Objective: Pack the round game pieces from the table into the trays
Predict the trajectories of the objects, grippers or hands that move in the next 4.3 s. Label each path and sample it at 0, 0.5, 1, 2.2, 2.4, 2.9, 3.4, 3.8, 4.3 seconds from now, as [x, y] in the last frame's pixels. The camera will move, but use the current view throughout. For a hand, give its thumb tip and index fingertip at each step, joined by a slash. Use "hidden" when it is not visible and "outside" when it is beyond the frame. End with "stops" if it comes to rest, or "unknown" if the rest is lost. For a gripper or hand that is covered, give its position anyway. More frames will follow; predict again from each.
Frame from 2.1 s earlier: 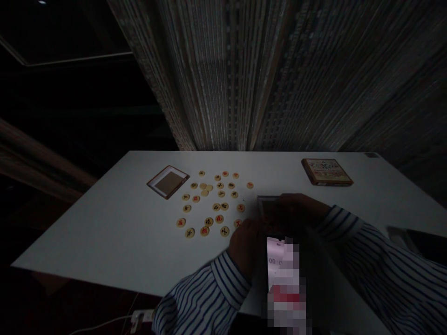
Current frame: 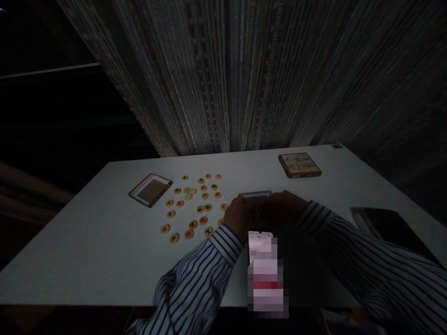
left hand: [254, 213]/[255, 211] [255, 214]/[253, 214] [246, 211]/[247, 211] [243, 228]/[246, 222] [242, 230]/[245, 221] [241, 231]/[243, 221] [240, 233]/[244, 225] [220, 250]/[225, 251] [179, 257]/[182, 251]
right hand: [264, 210]/[261, 209] [266, 212]/[266, 213] [273, 204]/[266, 203] [282, 211]/[278, 205] [283, 212]/[279, 208] [283, 212]/[278, 209] [284, 212]/[279, 210] [289, 205]/[283, 204] [247, 232]/[240, 226]

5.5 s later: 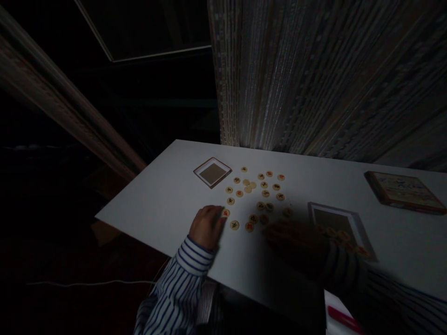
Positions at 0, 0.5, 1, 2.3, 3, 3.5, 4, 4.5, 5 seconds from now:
left hand: [222, 217]/[222, 208] [224, 214]/[225, 208] [304, 242]/[300, 235] [340, 239]/[338, 235] [321, 238]/[321, 235] [322, 239]/[321, 237] [292, 244]/[296, 237] [264, 243]/[266, 238] [261, 243]/[266, 240]
right hand: [272, 240]/[265, 239] [276, 223]/[268, 221] [319, 237]/[309, 230] [375, 244]/[361, 235] [361, 238]/[350, 233] [364, 242]/[352, 236] unknown

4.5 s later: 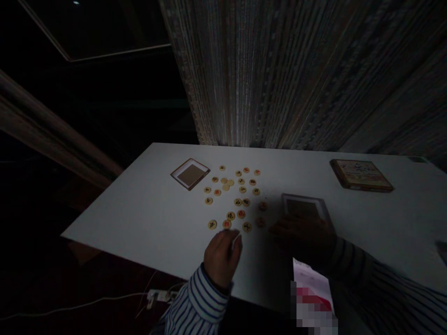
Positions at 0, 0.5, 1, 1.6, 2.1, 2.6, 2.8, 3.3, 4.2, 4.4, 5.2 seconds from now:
round piece with black character: [230, 182] [230, 182] [230, 182] [230, 181] [222, 181] [220, 200] hidden hidden hidden hidden [222, 203]
round piece with red character: [224, 181] [224, 181] [224, 181] [224, 181] [224, 181] [224, 181] [224, 180] [224, 178] [233, 176] [253, 180] hidden
left hand: [238, 239]/[240, 234] [235, 239]/[240, 236] [203, 190]/[205, 188] [205, 190]/[208, 188] [220, 189]/[217, 179] [220, 200]/[219, 196] [220, 204]/[218, 204] [222, 202]/[219, 197] [232, 181]/[232, 173] [253, 184]/[251, 176] [299, 213]/[300, 206]
right hand: [279, 237]/[273, 236] [273, 235]/[266, 235] [244, 191]/[241, 190] [230, 184]/[229, 184] [219, 178]/[222, 179] [228, 178]/[228, 180] [224, 180]/[225, 178] [220, 177]/[220, 179] [231, 174]/[231, 175] [254, 179]/[249, 176] [326, 214]/[319, 210]

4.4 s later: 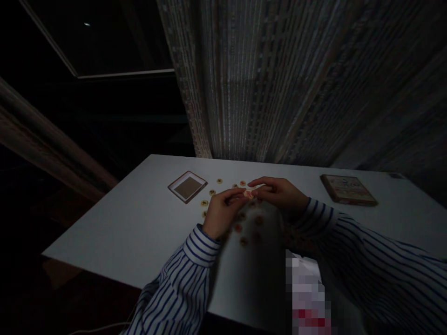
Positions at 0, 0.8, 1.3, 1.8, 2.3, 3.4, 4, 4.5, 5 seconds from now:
round piece with red character: [238, 228] [238, 228] [238, 228] [238, 228] [238, 228] [238, 228] [239, 228] [265, 232] hidden
left hand: [249, 198]/[248, 190] [293, 227]/[294, 220] [297, 227]/[299, 224] [293, 227]/[293, 223] [289, 232]/[288, 226] [223, 255]/[225, 243] [225, 240]/[228, 232] [261, 234]/[265, 234] [290, 237]/[292, 233]
right hand: [251, 194]/[245, 191] [318, 228]/[312, 224] [317, 227]/[311, 223] [318, 228]/[312, 226] [318, 226]/[312, 222] [274, 253]/[268, 253] [238, 227]/[241, 229] [271, 240]/[266, 237] [311, 229]/[305, 225]

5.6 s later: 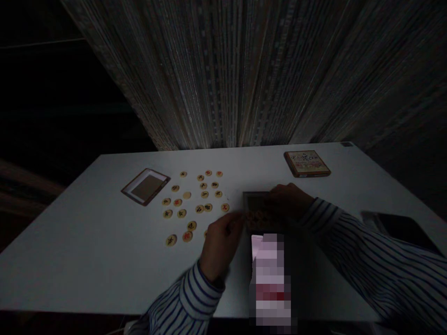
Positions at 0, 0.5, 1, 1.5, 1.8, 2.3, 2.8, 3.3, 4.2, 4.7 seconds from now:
round piece with red character: [219, 174] [219, 174] [219, 174] [220, 174] [220, 174] [226, 170] [252, 188] hidden hidden hidden
left hand: [242, 220]/[245, 216] [242, 220]/[245, 217] [242, 221]/[245, 218] [212, 183]/[215, 179] [205, 175]/[210, 172] [221, 169]/[224, 171] [248, 187]/[249, 187] [240, 198]/[242, 195] [237, 199]/[240, 198] [217, 215]/[221, 211]
right hand: [267, 205]/[267, 205] [269, 206]/[266, 206] [269, 206]/[267, 206] [242, 177]/[239, 172] [219, 177]/[219, 171] [226, 174]/[221, 168] [254, 192]/[249, 187] [258, 205]/[259, 207] [260, 207]/[261, 208] [263, 203]/[260, 201]

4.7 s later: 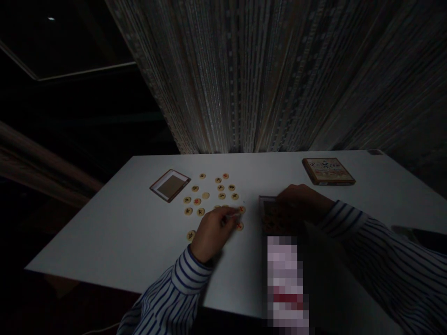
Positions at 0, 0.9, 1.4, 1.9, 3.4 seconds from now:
left hand: [237, 216]/[239, 212] [183, 221]/[187, 216] [189, 226]/[194, 220] [191, 225]/[194, 218] [252, 212]/[256, 211]
right hand: [281, 209]/[278, 206] [265, 211]/[263, 214] [252, 215]/[246, 217] [245, 214]/[241, 213] [267, 206]/[263, 203]

